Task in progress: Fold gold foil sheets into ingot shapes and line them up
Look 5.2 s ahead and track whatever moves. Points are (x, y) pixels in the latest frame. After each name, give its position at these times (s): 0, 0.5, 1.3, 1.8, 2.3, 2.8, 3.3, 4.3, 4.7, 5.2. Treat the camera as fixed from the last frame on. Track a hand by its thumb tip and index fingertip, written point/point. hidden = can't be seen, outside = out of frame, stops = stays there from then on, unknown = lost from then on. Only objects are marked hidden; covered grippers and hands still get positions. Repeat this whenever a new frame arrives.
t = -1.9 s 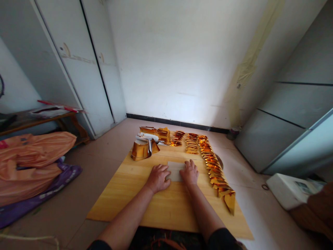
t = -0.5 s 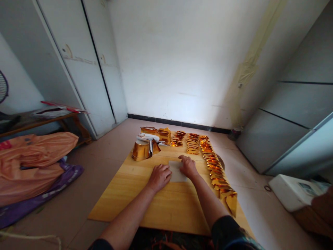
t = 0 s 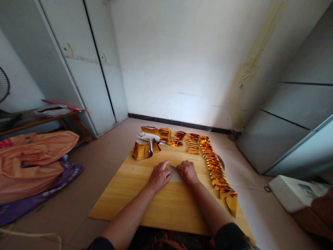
left hand: (169, 175)/(171, 175) (171, 175)/(171, 176) (173, 181)/(174, 176) (173, 183)/(174, 176) (172, 177)/(172, 178) (166, 177)/(172, 176) (173, 184)/(176, 183) stops
right hand: (180, 170)/(176, 169) (178, 174)/(177, 172) (182, 184)/(181, 180) (183, 180)/(181, 181) (182, 184)/(181, 178) (181, 181)/(180, 183) (182, 180)/(179, 182) (182, 176)/(182, 178) (182, 176)/(182, 178) (185, 178)/(180, 177)

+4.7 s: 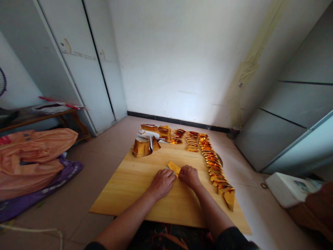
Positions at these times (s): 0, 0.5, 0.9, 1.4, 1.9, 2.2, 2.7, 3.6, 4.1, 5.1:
left hand: (172, 181)/(176, 179) (173, 180)/(175, 180) (173, 173)/(172, 175) (171, 174)/(173, 177) (171, 179)/(173, 178) (172, 177)/(173, 178) (172, 177)/(173, 178) (172, 174)/(172, 177) (170, 178)/(173, 178) (167, 181)/(172, 180)
right hand: (182, 173)/(181, 175) (185, 175)/(180, 174) (180, 176)/(177, 178) (177, 179)/(174, 179) (176, 179)/(175, 179) (177, 179)/(175, 179) (178, 177)/(175, 177) (178, 178)/(175, 174) (176, 175)/(175, 175) (176, 174)/(177, 176)

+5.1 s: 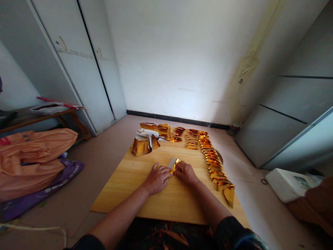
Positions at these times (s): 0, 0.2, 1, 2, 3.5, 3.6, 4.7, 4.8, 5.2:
left hand: (167, 179)/(172, 178) (167, 180)/(172, 178) (167, 181)/(173, 177) (172, 172)/(173, 174) (170, 172)/(169, 173) (170, 172)/(169, 174) (170, 172)/(171, 172) (170, 172)/(172, 172) (170, 176)/(175, 172)

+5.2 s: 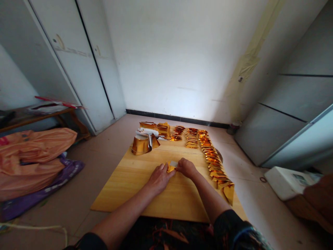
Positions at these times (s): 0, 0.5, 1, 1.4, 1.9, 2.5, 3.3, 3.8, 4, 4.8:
right hand: (177, 168)/(179, 167) (178, 168)/(179, 168) (180, 169)/(179, 167) (178, 169)/(174, 169) (177, 173)/(174, 171) (175, 177)/(173, 176) (177, 178)/(176, 169) (175, 173)/(174, 159) (174, 173)/(172, 162) (175, 173)/(173, 171)

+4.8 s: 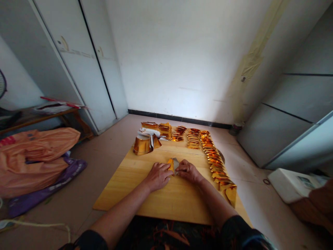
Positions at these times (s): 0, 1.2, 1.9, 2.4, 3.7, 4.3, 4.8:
left hand: (168, 178)/(173, 175) (169, 178)/(172, 176) (168, 178)/(172, 176) (168, 179)/(173, 175) (175, 180)/(176, 175) (164, 165)/(170, 161) (171, 166)/(173, 169)
right hand: (176, 174)/(175, 172) (176, 172)/(175, 172) (174, 171)/(175, 170) (174, 171)/(176, 170) (179, 173)/(176, 174) (177, 176)/(175, 176) (182, 171)/(182, 173)

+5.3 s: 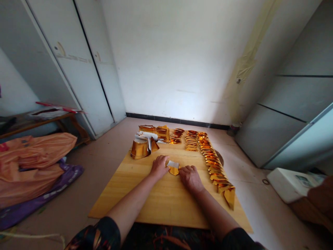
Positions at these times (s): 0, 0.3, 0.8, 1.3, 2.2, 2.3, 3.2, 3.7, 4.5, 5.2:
left hand: (167, 167)/(170, 160) (168, 167)/(170, 166) (168, 172)/(171, 170) (171, 172)/(171, 171) (170, 167)/(171, 170) (170, 166)/(171, 168) (171, 165)/(173, 164) (172, 166)/(174, 168) stops
right hand: (181, 174)/(180, 175) (181, 174)/(180, 176) (179, 173)/(180, 175) (178, 173)/(180, 174) (182, 169)/(181, 172) (183, 168)/(181, 169) (183, 167)/(182, 168) (183, 168)/(182, 168) (183, 166)/(182, 168) (178, 168)/(183, 166)

